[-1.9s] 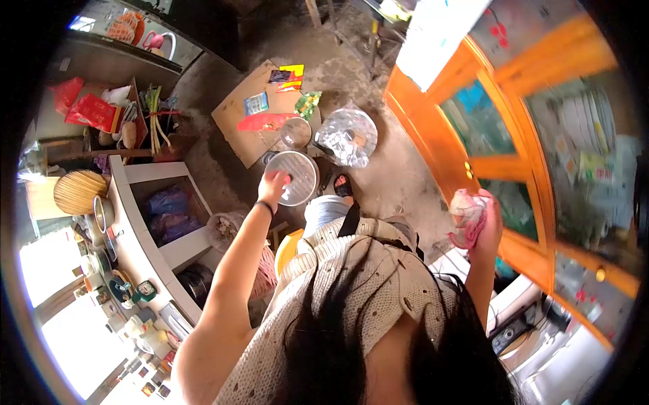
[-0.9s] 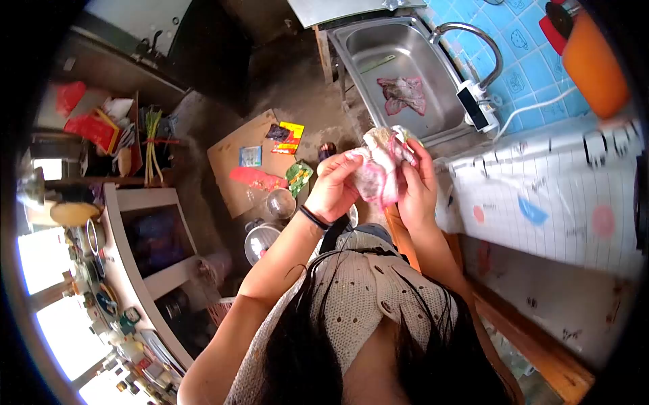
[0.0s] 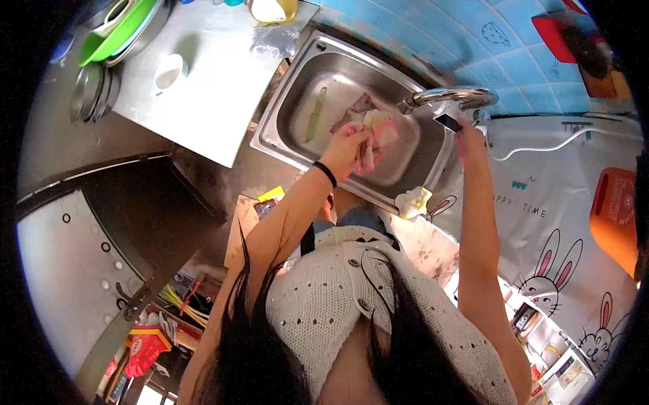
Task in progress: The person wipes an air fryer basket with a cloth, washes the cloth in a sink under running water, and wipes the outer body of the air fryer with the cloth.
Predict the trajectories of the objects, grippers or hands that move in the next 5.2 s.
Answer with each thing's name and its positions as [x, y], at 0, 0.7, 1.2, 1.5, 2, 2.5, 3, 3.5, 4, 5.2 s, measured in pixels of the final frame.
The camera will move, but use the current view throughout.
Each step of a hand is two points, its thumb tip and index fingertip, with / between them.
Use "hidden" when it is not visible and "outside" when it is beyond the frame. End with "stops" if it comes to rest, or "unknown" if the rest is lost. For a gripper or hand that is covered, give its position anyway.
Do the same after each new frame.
pink and white cloth: [375, 139] [383, 127] [382, 128] [373, 120] [381, 131] [374, 132] [366, 121] [380, 116] [392, 130] [379, 128]
left hand: [370, 133]/[374, 131] [386, 113]/[388, 114] [378, 109]/[387, 116] [370, 108]/[375, 109] [390, 108]/[395, 113] [375, 118]/[379, 121] [357, 101]/[371, 108] [373, 98]/[401, 116] [305, 108]/[318, 116] [376, 116]/[380, 116]
right hand: [455, 122]/[457, 122] [396, 119]/[394, 118] [408, 113]/[400, 110] [368, 120]/[378, 108] [390, 112]/[392, 115] [420, 115]/[408, 111] [389, 98]/[378, 95] [384, 117]/[389, 113] [393, 121]/[393, 123] [386, 137]/[388, 134]

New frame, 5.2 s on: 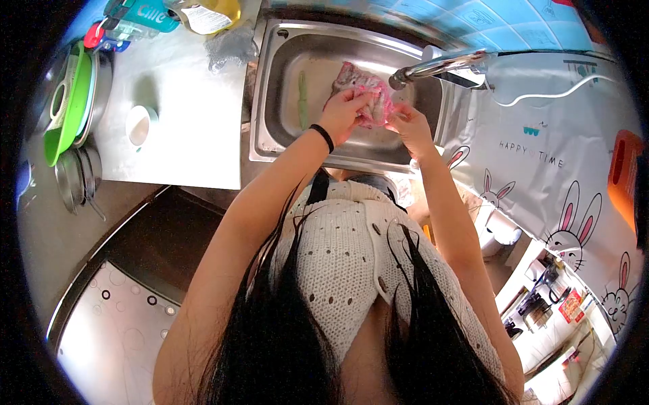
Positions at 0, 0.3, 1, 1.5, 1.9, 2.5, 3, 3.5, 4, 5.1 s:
pink and white cloth: [374, 105] [382, 92] [408, 111] [422, 115] [403, 112] [390, 111] [376, 108] [378, 112] [363, 110] [393, 117]
left hand: [368, 95]/[371, 93] [342, 76]/[348, 73] [361, 78]/[374, 76] [369, 93]/[379, 91] [350, 88]/[370, 83] [345, 82]/[366, 79] [368, 98]/[377, 96] [372, 101]/[382, 100] [356, 101]/[360, 99] [367, 98]/[373, 108]
right hand: [385, 113]/[385, 108] [431, 104]/[421, 101] [463, 112]/[449, 99] [476, 118]/[464, 101] [462, 116]/[448, 100] [433, 112]/[422, 106] [395, 113]/[396, 104] [389, 114]/[394, 108] [410, 98]/[404, 100] [404, 105]/[394, 93]

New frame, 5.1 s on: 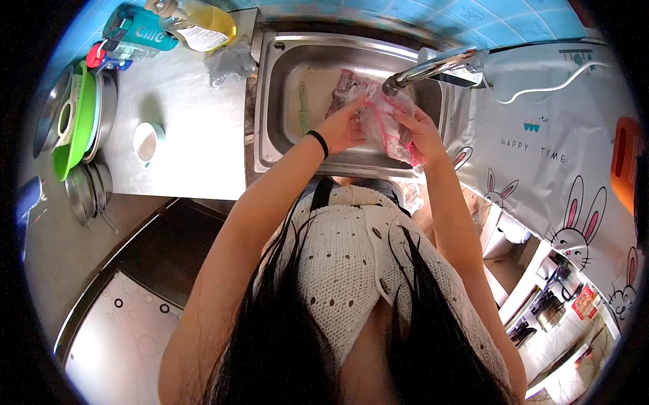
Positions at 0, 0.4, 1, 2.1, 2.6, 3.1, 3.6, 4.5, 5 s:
pink and white cloth: [389, 124] [380, 123] [370, 124] [367, 120] [384, 112] [385, 106] [377, 103] [377, 121] [372, 115]
left hand: [363, 106]/[370, 115] [360, 100]/[373, 101] [355, 101]/[373, 104] [362, 112]/[365, 99] [348, 100]/[342, 85] [352, 114]/[350, 92] [342, 101]/[334, 97] [369, 114]/[372, 110] [374, 108]/[378, 110]
right hand: [399, 110]/[388, 100] [387, 119]/[394, 111] [384, 120]/[388, 109] [384, 122]/[378, 118] [432, 105]/[420, 108] [437, 105]/[428, 105] [418, 107]/[421, 107] [388, 112]/[385, 103] [385, 121]/[389, 113]

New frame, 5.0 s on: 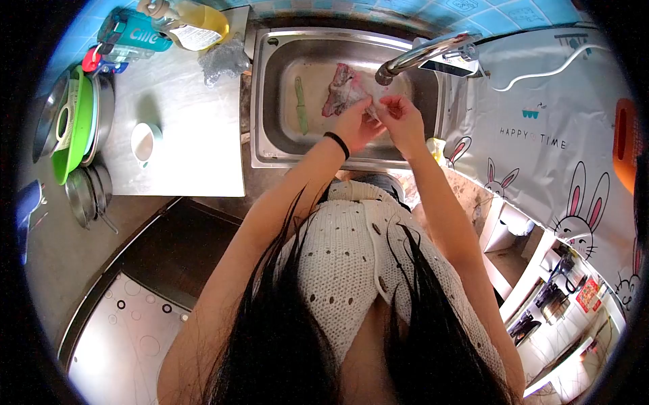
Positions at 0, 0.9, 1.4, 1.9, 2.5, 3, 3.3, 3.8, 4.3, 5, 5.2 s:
pink and white cloth: [367, 106] [333, 115] [360, 106] [375, 110] [374, 108] [377, 120] [361, 112] [358, 107] [306, 93] [469, 250] [478, 284]
left hand: [369, 99]/[373, 101] [325, 101]/[332, 112] [352, 101]/[373, 123] [374, 114]/[366, 110] [364, 113]/[357, 121] [370, 126]/[369, 130] [361, 124]/[368, 104] [366, 102]/[366, 94] [310, 108]/[307, 100] [462, 257]/[464, 249] [475, 290]/[477, 283]
right hand: [380, 111]/[384, 104] [471, 76]/[479, 62] [368, 94]/[361, 93] [381, 86]/[377, 90] [378, 107]/[379, 94] [391, 117]/[376, 94] [367, 129]/[365, 118] [344, 110]/[354, 118] [361, 140]/[369, 129] [468, 259]/[464, 250] [476, 288]/[474, 283]

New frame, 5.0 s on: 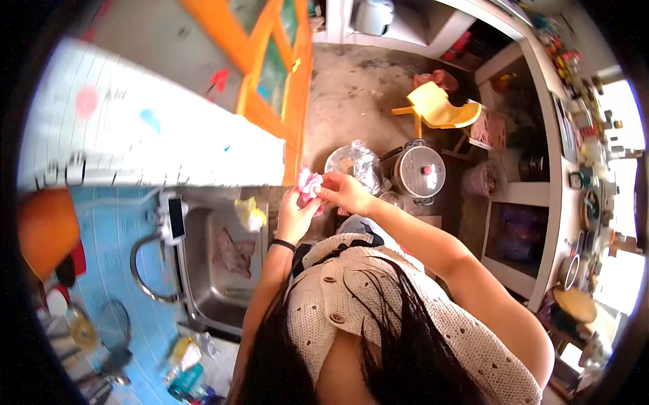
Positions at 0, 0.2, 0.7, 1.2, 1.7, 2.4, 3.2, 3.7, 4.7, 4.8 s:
pink and white cloth: [309, 187] [375, 145] [437, 79] outside outside outside outside outside outside outside
left hand: [317, 199]/[313, 190] [377, 156]/[371, 148] [427, 81]/[426, 79] outside outside outside outside outside outside outside
right hand: [317, 191]/[318, 186] [388, 142]/[381, 144] [452, 99]/[449, 97] [452, 3]/[449, 1] outside outside outside outside outside outside

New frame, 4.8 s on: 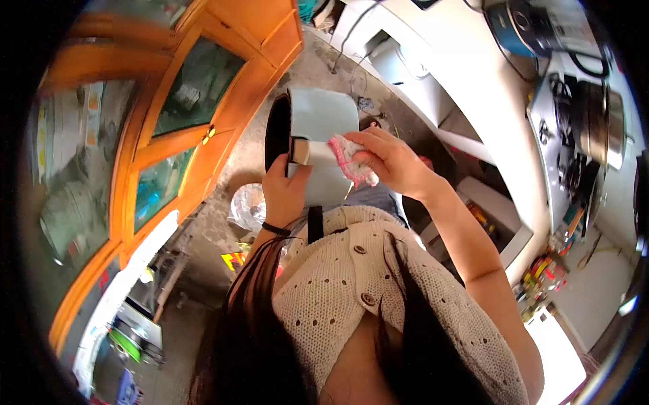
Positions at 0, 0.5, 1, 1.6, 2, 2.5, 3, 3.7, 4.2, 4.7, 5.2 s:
pink and white cloth: [351, 160] [352, 134] [344, 118] [337, 124] [355, 142] [346, 134] [342, 143] [344, 146] [347, 94] [342, 115] [346, 125]
air fryer basket: [313, 145] [332, 130] [333, 118] [334, 116] [337, 121] [337, 120] [332, 118] [330, 123] [347, 127] [359, 139] [339, 127]
left hand: [305, 163]/[299, 158] [338, 139]/[328, 135] [332, 121]/[325, 119] [332, 120]/[325, 117] [334, 128]/[325, 125] [334, 126]/[321, 123] [326, 126]/[325, 123] [334, 139]/[320, 132] [337, 144]/[334, 136] [347, 151]/[344, 144] [324, 133]/[323, 125]
right hand: [358, 160]/[349, 137] [352, 133]/[354, 131] [342, 119]/[340, 116] [332, 125]/[334, 119] [352, 137]/[345, 129] [347, 138]/[337, 137] [335, 151]/[332, 142] [347, 150]/[340, 141] [353, 100]/[349, 94] [345, 123]/[337, 118] [353, 132]/[348, 128]

